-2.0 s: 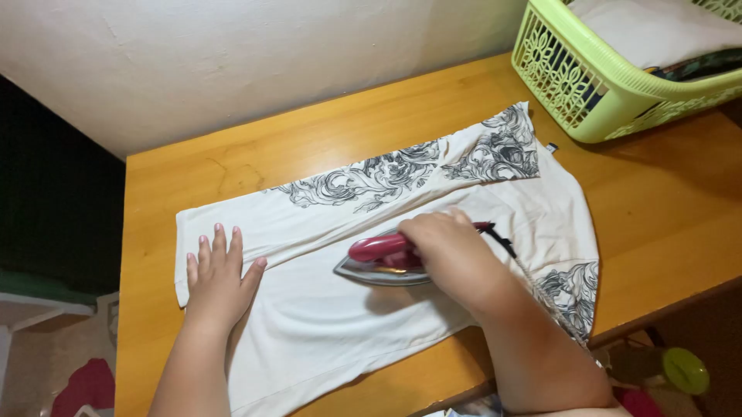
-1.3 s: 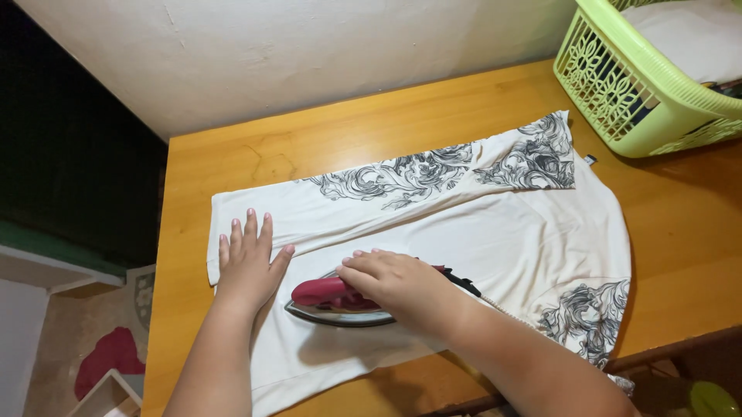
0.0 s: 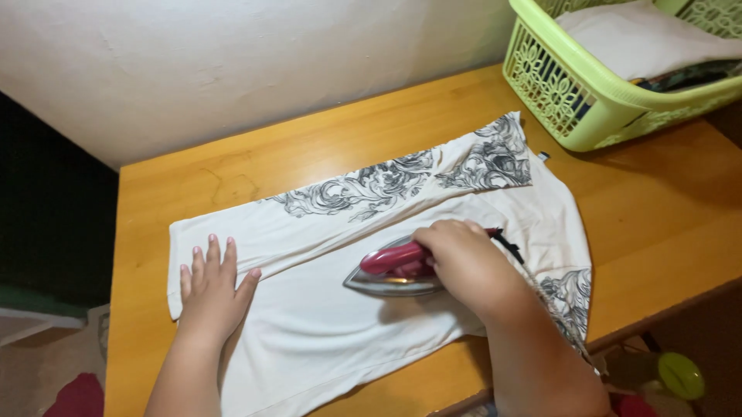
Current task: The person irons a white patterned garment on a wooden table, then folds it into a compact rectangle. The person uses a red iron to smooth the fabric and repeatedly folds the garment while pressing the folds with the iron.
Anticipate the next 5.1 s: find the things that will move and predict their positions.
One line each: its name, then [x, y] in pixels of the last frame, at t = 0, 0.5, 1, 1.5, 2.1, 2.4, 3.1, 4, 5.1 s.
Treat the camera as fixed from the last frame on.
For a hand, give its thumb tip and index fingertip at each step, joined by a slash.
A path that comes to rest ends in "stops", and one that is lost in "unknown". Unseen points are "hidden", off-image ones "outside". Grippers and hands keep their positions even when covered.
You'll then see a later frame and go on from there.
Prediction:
red clothes iron: [414, 265] [384, 268] [384, 276] [412, 252] [405, 261] [427, 244] [426, 254] [377, 278] [446, 247]
right hand: [437, 261]/[417, 247] [389, 261]/[377, 255] [390, 266]/[375, 259] [408, 242]/[414, 253] [429, 258]/[413, 244] [450, 234]/[437, 237] [448, 252]/[435, 241] [377, 265]/[371, 259] [467, 235]/[443, 229]

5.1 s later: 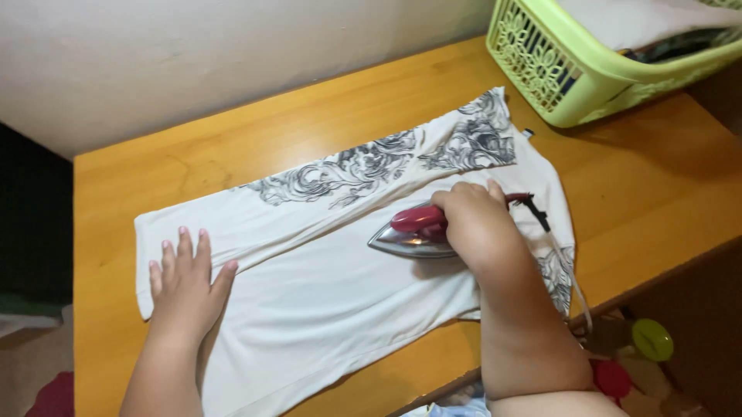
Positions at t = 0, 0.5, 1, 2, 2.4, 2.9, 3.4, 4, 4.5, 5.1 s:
red clothes iron: [434, 228] [398, 236] [399, 231] [622, 230] [633, 209] [631, 178] stops
left hand: [234, 265]/[203, 238] [237, 257]/[213, 222] outside [289, 361]/[259, 316] [286, 384]/[268, 341] [266, 398]/[228, 350] [455, 196]/[455, 182] [454, 160]/[458, 158] [457, 167]/[472, 143] [452, 163]/[455, 153]
right hand: [455, 216]/[430, 211] [403, 227]/[393, 225] [404, 222]/[403, 223] [650, 223]/[654, 219] [647, 203]/[671, 197] [535, 294]/[528, 246] [508, 109]/[502, 111] [501, 114]/[496, 108] [502, 102]/[500, 99] [498, 127]/[500, 135]

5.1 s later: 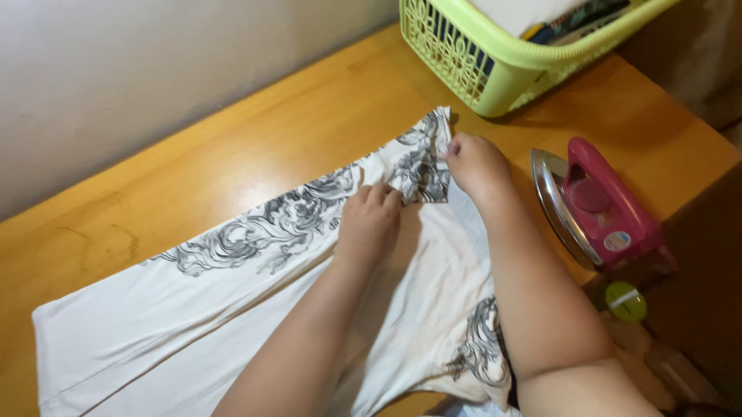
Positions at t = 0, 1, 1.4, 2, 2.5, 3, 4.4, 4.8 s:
left hand: [398, 206]/[399, 196] [398, 198]/[394, 192] [397, 197]/[393, 190] [390, 202]/[397, 188] [397, 215]/[397, 206] [399, 216]/[398, 207] [410, 220]/[405, 208] [408, 220]/[404, 212]
right hand: [449, 155]/[452, 161] [438, 213]/[448, 191] [435, 198]/[437, 176] [465, 181]/[462, 174] [451, 136]/[446, 123] [437, 128]/[438, 109] [445, 132]/[437, 102] [451, 142]/[436, 108]

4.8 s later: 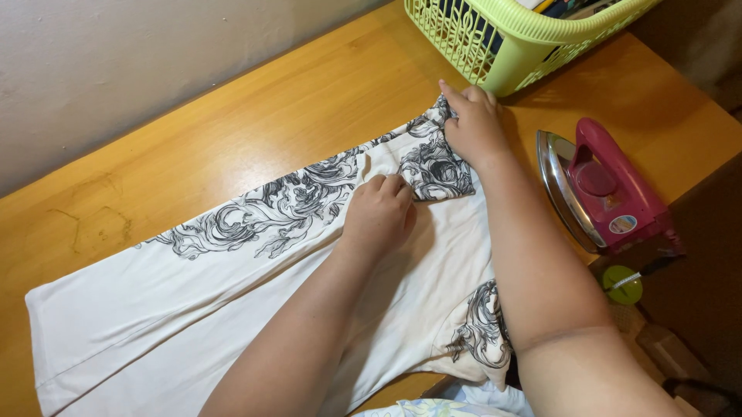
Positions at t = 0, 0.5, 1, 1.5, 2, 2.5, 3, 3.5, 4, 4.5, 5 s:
white shirt with black pattern: [299, 276] [299, 277] [298, 277] [299, 279] [300, 274] [315, 279] [303, 278] [305, 275] [313, 283] [309, 295] [311, 290]
left hand: [410, 202]/[406, 194] [410, 203]/[407, 194] [409, 202]/[406, 189] [410, 204]/[409, 191] [414, 191]/[390, 164] [271, 205]/[258, 198] [288, 184]/[279, 176] [284, 177]/[275, 180] [110, 277]/[104, 273] [192, 334]/[157, 300] [186, 338]/[142, 309]
right hand: [456, 121]/[441, 85] [458, 108]/[448, 90] [457, 125]/[461, 109] [466, 104]/[463, 103] [421, 126]/[424, 102] [437, 121]/[433, 99] [439, 77]/[435, 65] [417, 116]/[418, 111] [419, 118]/[420, 114] [368, 292]/[365, 239] [543, 271]/[541, 237]

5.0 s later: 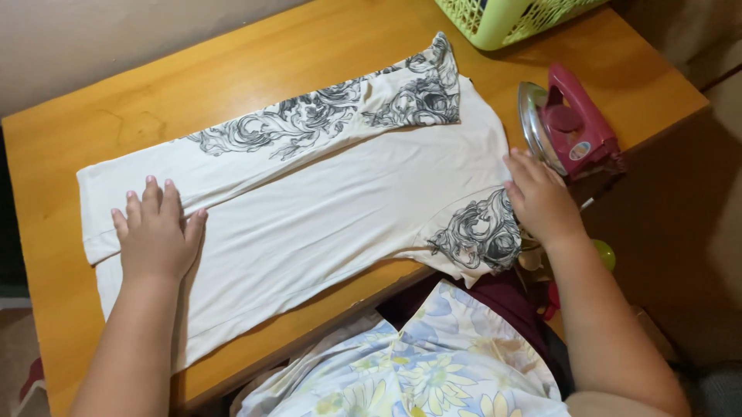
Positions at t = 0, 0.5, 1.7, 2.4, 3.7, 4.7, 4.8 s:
white shirt with black pattern: [311, 195] [305, 196] [292, 176] [289, 176] [296, 172] stops
left hand: [204, 212]/[169, 186] [209, 365]/[187, 343] [43, 250]/[50, 249] [146, 266]/[106, 241] [150, 268]/[112, 248] [381, 125]/[378, 116] [375, 118]/[372, 111]
right hand: [507, 185]/[507, 156] [497, 254]/[480, 230] [504, 100]/[506, 87] [498, 139]/[498, 136] [494, 126]/[492, 124] [434, 93]/[413, 79] [424, 85]/[416, 80]

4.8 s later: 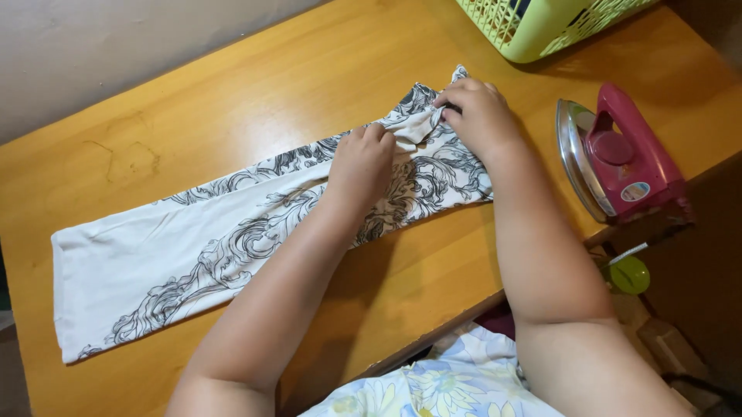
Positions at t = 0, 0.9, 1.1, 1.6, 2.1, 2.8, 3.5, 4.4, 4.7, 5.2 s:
white shirt with black pattern: [298, 212] [298, 211] [295, 213] [289, 216] [292, 210] [291, 207] [292, 215] [316, 190] stops
left hand: [387, 153]/[384, 146] [371, 162]/[358, 145] [357, 160]/[342, 167] [357, 168]/[340, 137] [370, 147]/[358, 126] [471, 74]/[457, 76] [472, 76]/[480, 58] stops
right hand: [446, 113]/[437, 108] [447, 106]/[450, 92] [435, 114]/[439, 118] [411, 112]/[429, 82] [499, 90]/[499, 79] [508, 168]/[525, 175] [530, 167]/[529, 160] [526, 161]/[526, 153] [525, 169]/[529, 164] [523, 180]/[518, 174]

